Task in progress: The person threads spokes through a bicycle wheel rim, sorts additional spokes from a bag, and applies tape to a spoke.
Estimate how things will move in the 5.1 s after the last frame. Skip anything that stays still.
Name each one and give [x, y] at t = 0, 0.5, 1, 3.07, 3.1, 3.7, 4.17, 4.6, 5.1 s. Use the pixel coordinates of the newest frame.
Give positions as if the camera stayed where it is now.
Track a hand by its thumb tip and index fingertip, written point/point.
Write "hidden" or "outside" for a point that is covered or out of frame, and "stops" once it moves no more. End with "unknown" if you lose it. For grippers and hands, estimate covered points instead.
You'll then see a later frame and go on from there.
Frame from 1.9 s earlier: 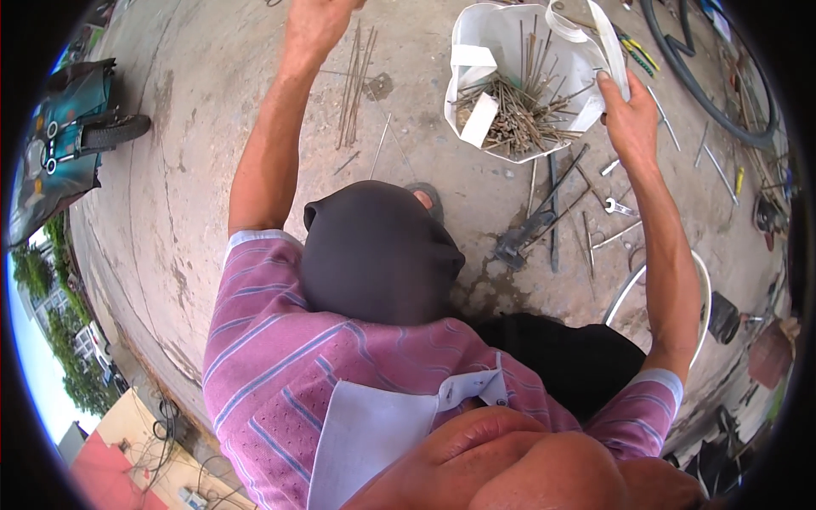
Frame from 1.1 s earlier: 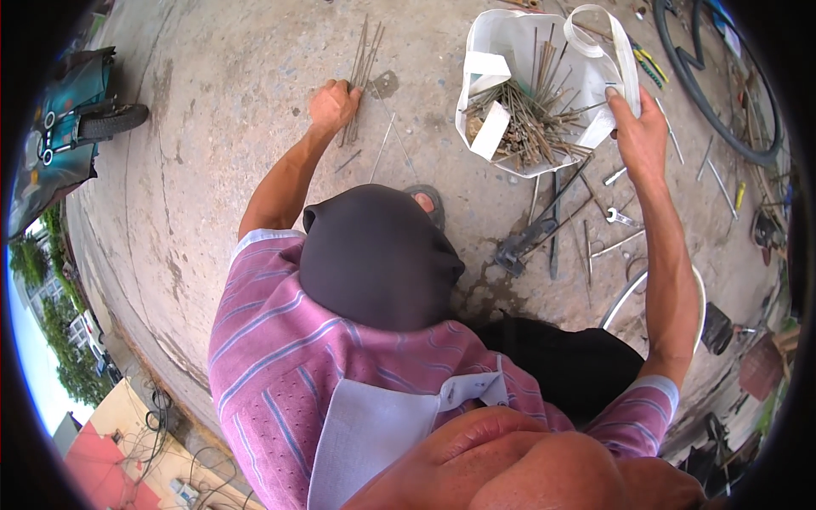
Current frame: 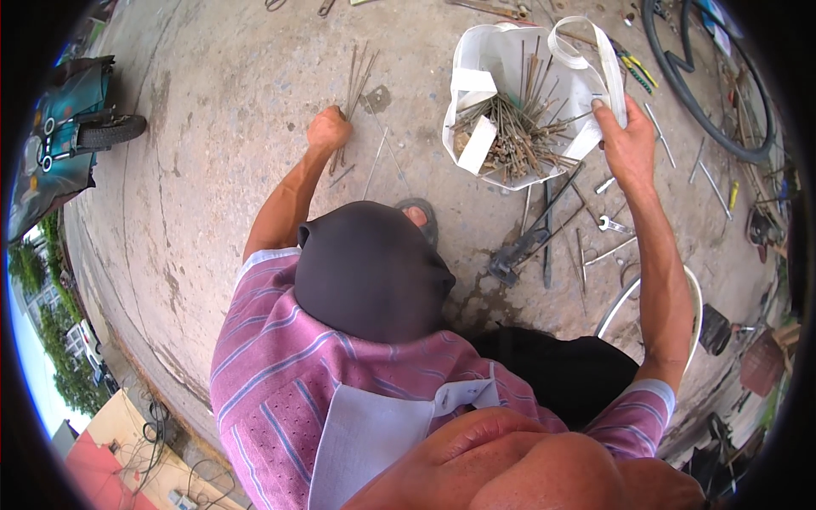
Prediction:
white tote bag with green print: [525, 106] [524, 106] [524, 106] [525, 118] [525, 118] [538, 116] [547, 123] [538, 123] [537, 118]
single silver spoke: [375, 162] [375, 162] [375, 162] [375, 162] [375, 162] [375, 162] [377, 162] [371, 142] [580, 53]
left hand: [342, 123]/[338, 118] [345, 123]/[341, 118] [353, 124]/[345, 126] [512, 109]/[530, 80] [511, 104]/[530, 83] [472, 81]/[483, 45] [386, 147]/[372, 146] [382, 134]/[373, 132] outside
right hand: [595, 100]/[596, 98] [596, 102]/[597, 98] [596, 102]/[596, 100] [598, 99]/[597, 92] [598, 99]/[597, 91] [611, 100]/[612, 94] [617, 106]/[616, 101] [608, 103]/[607, 97] [601, 100]/[597, 89]

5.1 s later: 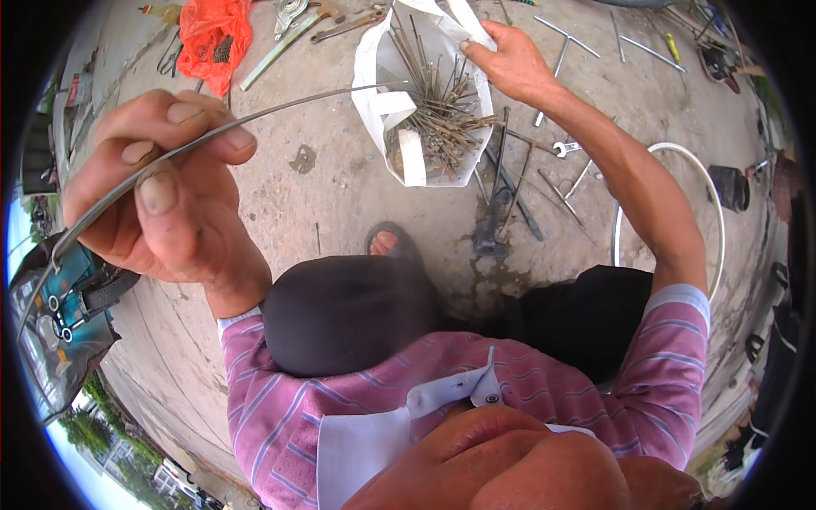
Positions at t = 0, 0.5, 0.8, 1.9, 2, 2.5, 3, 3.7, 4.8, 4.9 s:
white tote bag with green print: [425, 99] [424, 102] [421, 106] [351, 110] [350, 108] [352, 115] [346, 119] [343, 139] [334, 138] [341, 137]
left hand: [153, 172]/[129, 139] [350, 115]/[338, 102] [387, 120]/[362, 110] [349, 157]/[348, 158] [323, 137]/[324, 134] [364, 135]/[356, 108] [326, 143]/[307, 143] [330, 169]/[318, 155] [305, 131]/[310, 126] [309, 133]/[323, 129]
right hand: [466, 46]/[463, 38] [465, 50]/[461, 38] [459, 54]/[455, 43] [454, 113]/[450, 107] [450, 125]/[443, 115] [424, 123]/[432, 105] [384, 127]/[416, 119] [377, 163]/[401, 136] [304, 197]/[295, 169] [310, 191]/[305, 171]

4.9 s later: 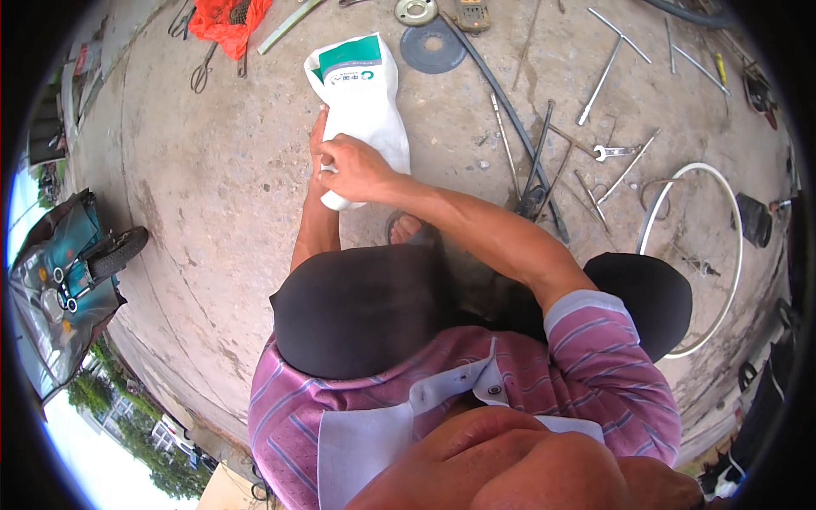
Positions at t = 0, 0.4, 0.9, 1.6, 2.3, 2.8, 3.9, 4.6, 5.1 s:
white tote bag with green print: [361, 115] [356, 114] [360, 105] [382, 111] [381, 112] [384, 116] [368, 111] [381, 117] [381, 117]
round metal brake drum: [416, 10] [416, 10] [416, 10] [416, 10] [416, 10] [416, 10] [416, 10] [413, 8] [427, 37]
left hand: [326, 109]/[340, 104] [346, 131]/[318, 129] [338, 124]/[339, 114] [405, 157]/[403, 143] [379, 114]/[352, 87] [378, 104]/[367, 104] [405, 120]/[403, 118] [416, 4]/outside outside
right hand: [326, 176]/[320, 153] [392, 120]/[426, 94] [381, 137]/[381, 135] [401, 115]/[408, 107] [391, 142]/[415, 119] [398, 121]/[404, 125] [468, 87]/[472, 69] [553, 92]/[561, 76] [554, 93]/[563, 77]

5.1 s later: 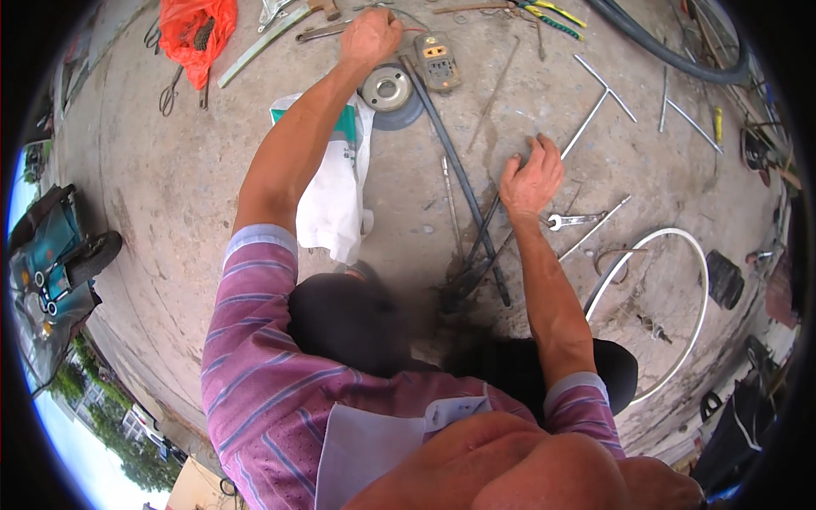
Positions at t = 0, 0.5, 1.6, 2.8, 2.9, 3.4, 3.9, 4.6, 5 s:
small metal spoke tool: hidden hidden [399, 40] outside hidden hidden hidden hidden hidden
left hand: [401, 22]/[391, 20] [408, 27]/[395, 22] [399, 45]/[397, 40] outside/[229, 12] outside [688, 270]/[676, 247] [663, 115]/[649, 100] [650, 79]/[614, 91] [638, 83]/[613, 101]

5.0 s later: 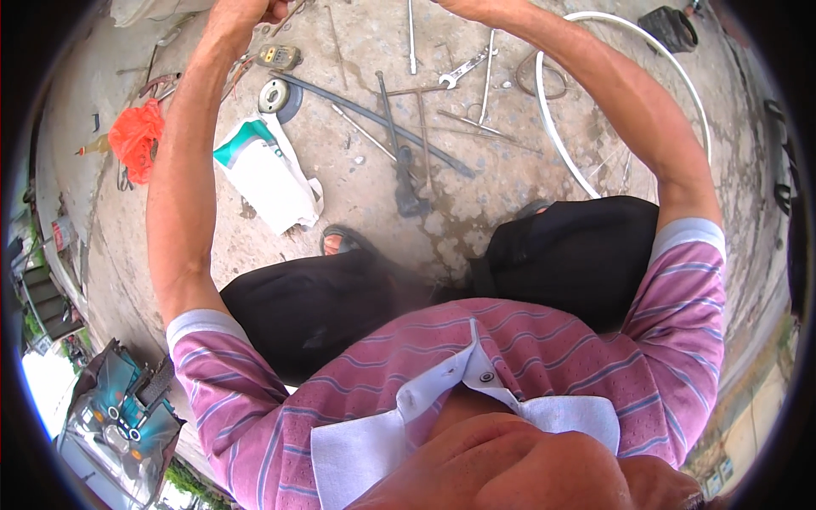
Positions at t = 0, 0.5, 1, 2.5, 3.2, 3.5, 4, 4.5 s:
thin metal spoke: hidden outside outside outside [378, 0] outside outside outside
small metal spoke tool: hidden outside outside [296, 12] [305, 7] [305, 4] [310, 2] [370, 62]
left hand: outside outside outside outside outside outside outside [364, 41]/[372, 57]
right hand: outside outside outside/[392, 1] [378, 4]/[385, 13] [383, 0]/[386, 12] [381, 3]/[387, 15] outside outside

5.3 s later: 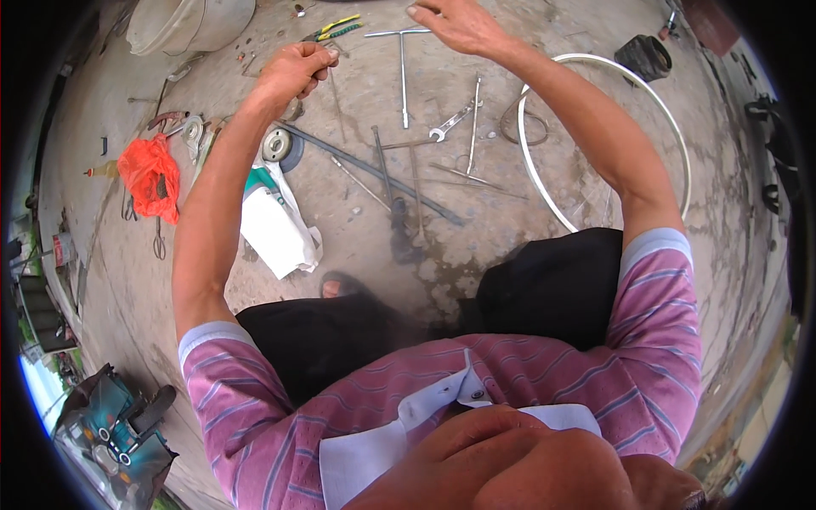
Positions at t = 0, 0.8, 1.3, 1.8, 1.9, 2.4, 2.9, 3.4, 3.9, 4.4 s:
thin metal spoke: [411, 13] [393, 33] [375, 54] [394, 29] [383, 45] [392, 49] [398, 42] [380, 40] [397, 65] [369, 67]
small metal spoke tool: [337, 48] [333, 45] [301, 43] [311, 41] [308, 46] [311, 53] [311, 72] [293, 60] [314, 70] [287, 61]
left hand: [331, 54]/[328, 68] [319, 33]/[326, 50] [298, 24]/[295, 50] [299, 25]/[300, 50] [295, 25]/[297, 48] [302, 24]/[305, 48] [302, 41]/[303, 52] [283, 55]/[288, 57] [311, 62]/[302, 79] [290, 46]/[281, 68]
right hand: [417, 14]/[425, 15] [391, 25]/[401, 39] [386, 59]/[388, 55] [397, 24]/[401, 33] [386, 40]/[393, 47] [392, 50]/[399, 53] [399, 37]/[402, 43] [376, 43]/[378, 52] [398, 90]/[404, 84] [382, 89]/[377, 85]

